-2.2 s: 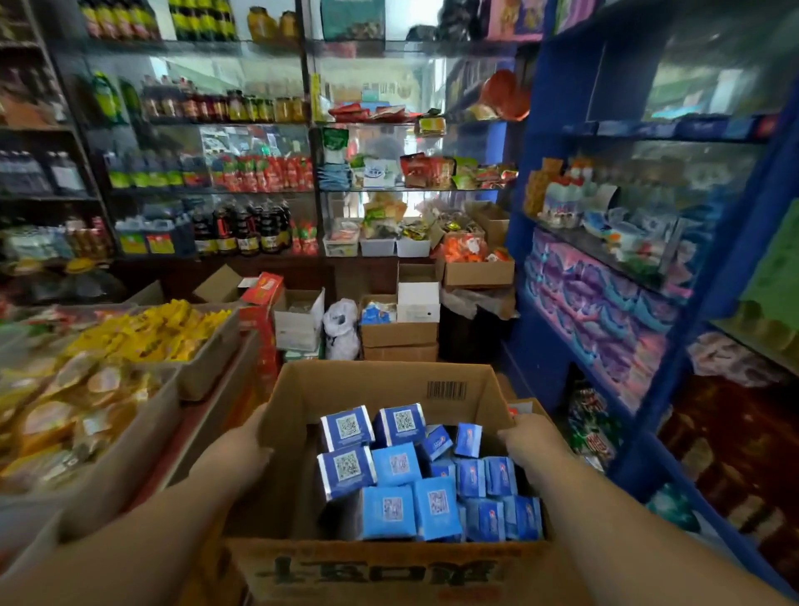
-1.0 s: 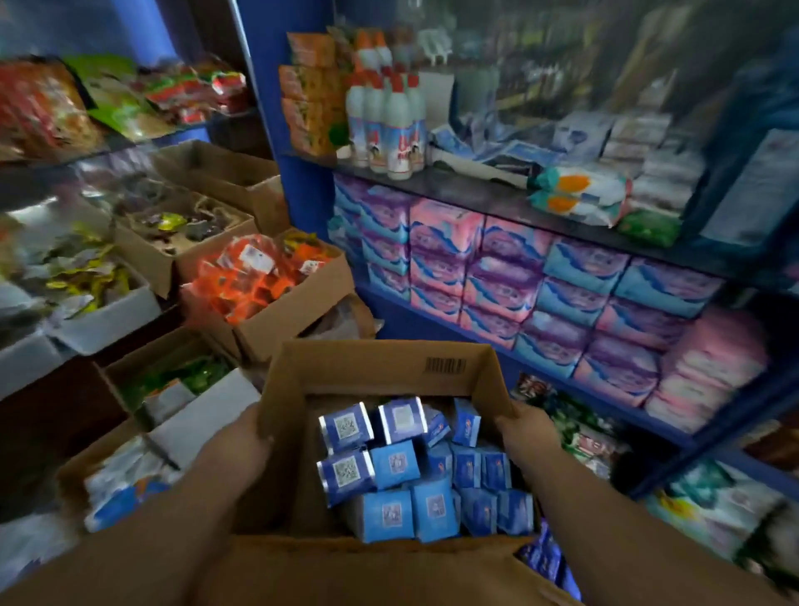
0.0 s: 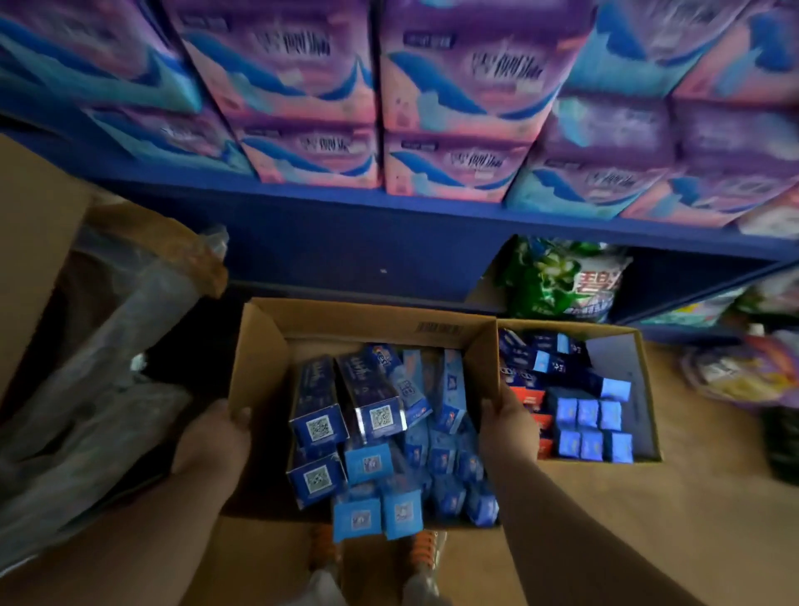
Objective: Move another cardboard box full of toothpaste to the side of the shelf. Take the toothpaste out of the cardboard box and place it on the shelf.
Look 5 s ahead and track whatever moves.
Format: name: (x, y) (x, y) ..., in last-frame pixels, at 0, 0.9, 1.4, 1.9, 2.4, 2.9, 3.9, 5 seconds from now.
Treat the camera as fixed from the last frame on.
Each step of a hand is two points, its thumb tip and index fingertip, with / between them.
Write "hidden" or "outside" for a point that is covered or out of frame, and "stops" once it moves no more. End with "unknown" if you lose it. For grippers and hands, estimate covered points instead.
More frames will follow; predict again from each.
brown cardboard box of blue toothpaste: (366, 415) (348, 400) (358, 386) stops
left hand: (242, 403)/(234, 417) (260, 393)/(248, 399) (291, 378)/(284, 387) (327, 383)/(314, 371) (424, 264)/(396, 231) outside/(642, 100) (614, 373)/(571, 358) (540, 359)/(507, 341)
right hand: (492, 400)/(487, 385) (439, 390)/(443, 378) (414, 396)/(430, 373) (418, 402)/(443, 368) (564, 365)/(606, 304) outside (758, 382)/(758, 332) (561, 361)/(543, 328)

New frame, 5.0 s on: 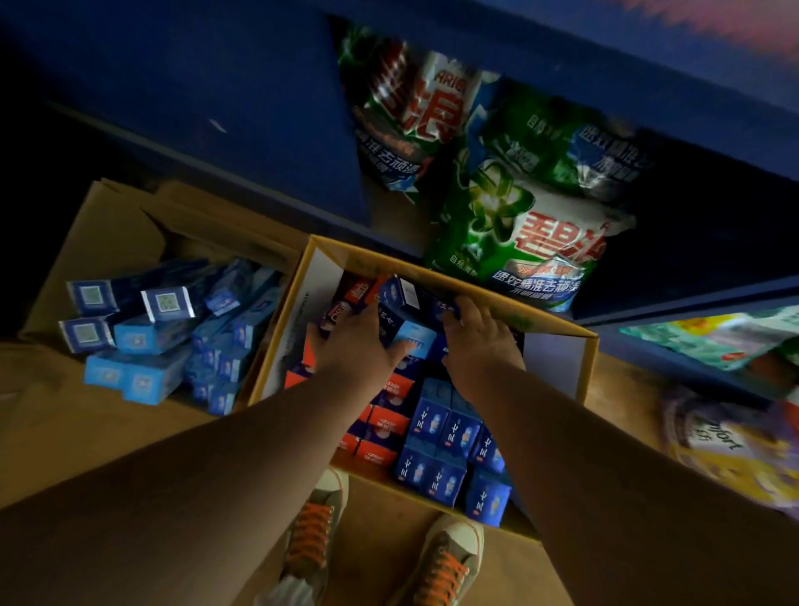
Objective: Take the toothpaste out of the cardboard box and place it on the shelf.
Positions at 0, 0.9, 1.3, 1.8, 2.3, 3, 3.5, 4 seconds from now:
dark blue Sanqi toothpaste carton: (415, 340) (455, 381) (462, 406) (446, 371) hidden hidden hidden hidden
dark blue Sanqi toothpaste carton: (456, 319) (458, 338) (480, 347) (581, 351) hidden hidden hidden hidden
left hand: (409, 332)/(377, 292) (516, 454)/(472, 370) (495, 435)/(458, 363) (442, 420)/(405, 326) unknown
right hand: (453, 348)/(445, 292) (449, 359)/(465, 311) (501, 364)/(488, 310) (645, 368)/(677, 313) unknown

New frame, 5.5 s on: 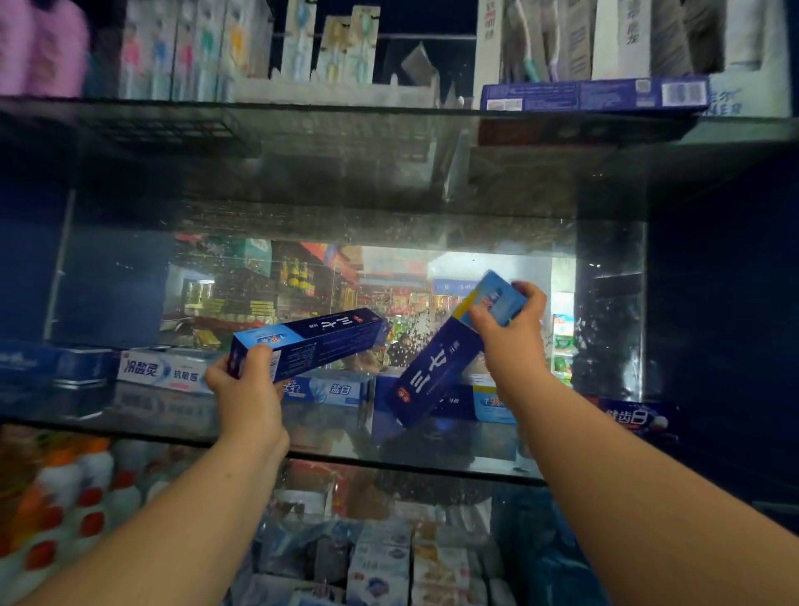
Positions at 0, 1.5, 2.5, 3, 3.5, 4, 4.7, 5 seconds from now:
dark blue Sanqi toothpaste carton: (308, 344) (452, 366) (433, 407) (438, 408) stops
left hand: (264, 346)/(243, 351) (428, 435)/(413, 359) (382, 402)/(365, 387) (391, 404)/(379, 395) (389, 399)/(361, 357) (409, 362)/(402, 307) outside outside
right hand: (478, 311)/(511, 292) (469, 321)/(447, 331) (463, 402)/(521, 361) (480, 389)/(530, 374) (485, 381)/(533, 369) (509, 373)/(538, 347) outside outside

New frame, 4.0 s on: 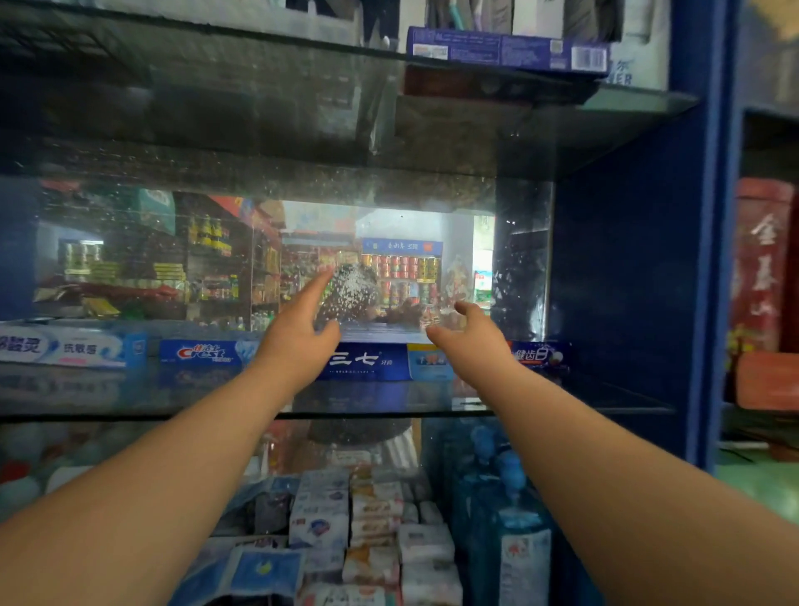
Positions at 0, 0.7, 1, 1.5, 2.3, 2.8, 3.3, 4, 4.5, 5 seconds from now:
dark blue Sanqi toothpaste carton: hidden outside outside outside outside outside outside outside (285, 346) (270, 302)
dark blue Sanqi toothpaste carton: hidden outside outside outside outside outside outside outside (574, 399) (382, 370)
left hand: (339, 316)/(329, 261) outside outside outside outside outside outside unknown
right hand: (434, 321)/(458, 296) outside outside outside outside outside outside outside (632, 475)/(604, 368) (435, 409)/(415, 362)

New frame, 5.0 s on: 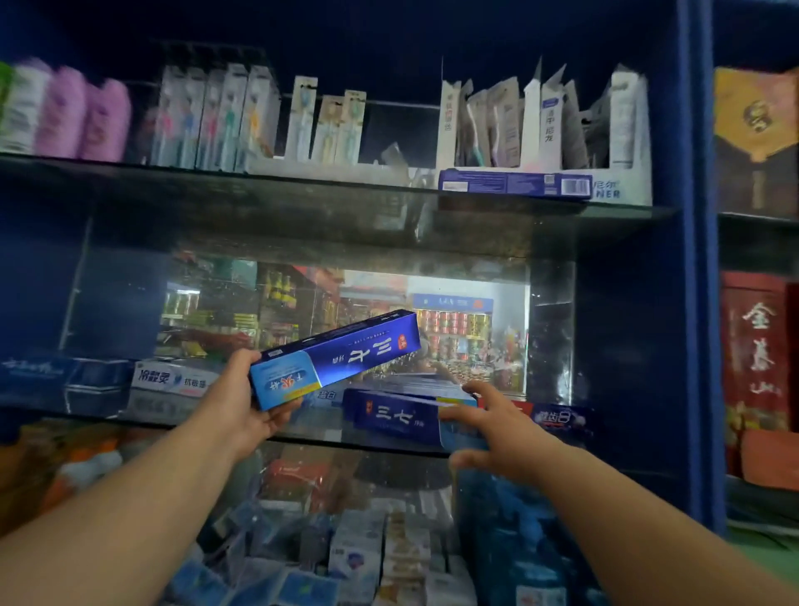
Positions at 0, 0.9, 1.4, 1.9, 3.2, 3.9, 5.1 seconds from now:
dark blue Sanqi toothpaste carton: (335, 359) (385, 362) (444, 312) (393, 377) (408, 420) (410, 421) hidden
left hand: (265, 356)/(288, 369) (325, 353)/(343, 367) (366, 339)/(388, 353) (318, 356)/(337, 368) (353, 414)/(346, 373) (372, 407)/(365, 357) outside
right hand: (451, 451)/(438, 412) (438, 385)/(447, 359) (430, 315)/(428, 309) (400, 380)/(396, 348) (466, 370)/(478, 383) (464, 379)/(488, 368) outside

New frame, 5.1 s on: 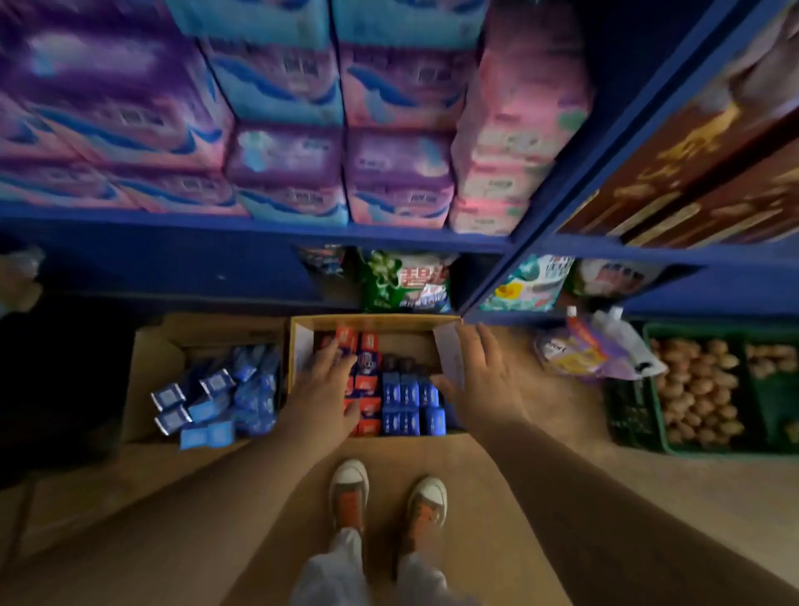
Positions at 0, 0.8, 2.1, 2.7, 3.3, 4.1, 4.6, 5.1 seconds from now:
dark blue Sanqi toothpaste carton: (409, 387) (411, 382) (407, 362) (415, 335) (637, 526) hidden hidden hidden
dark blue Sanqi toothpaste carton: (428, 389) (428, 382) (445, 373) (491, 355) hidden hidden hidden hidden
left hand: (358, 398)/(352, 348) (414, 398)/(408, 363) (405, 370)/(407, 335) (421, 346)/(408, 290) unknown
right hand: (432, 374)/(460, 324) (419, 398)/(437, 369) (443, 374)/(454, 360) (504, 359)/(521, 343) unknown

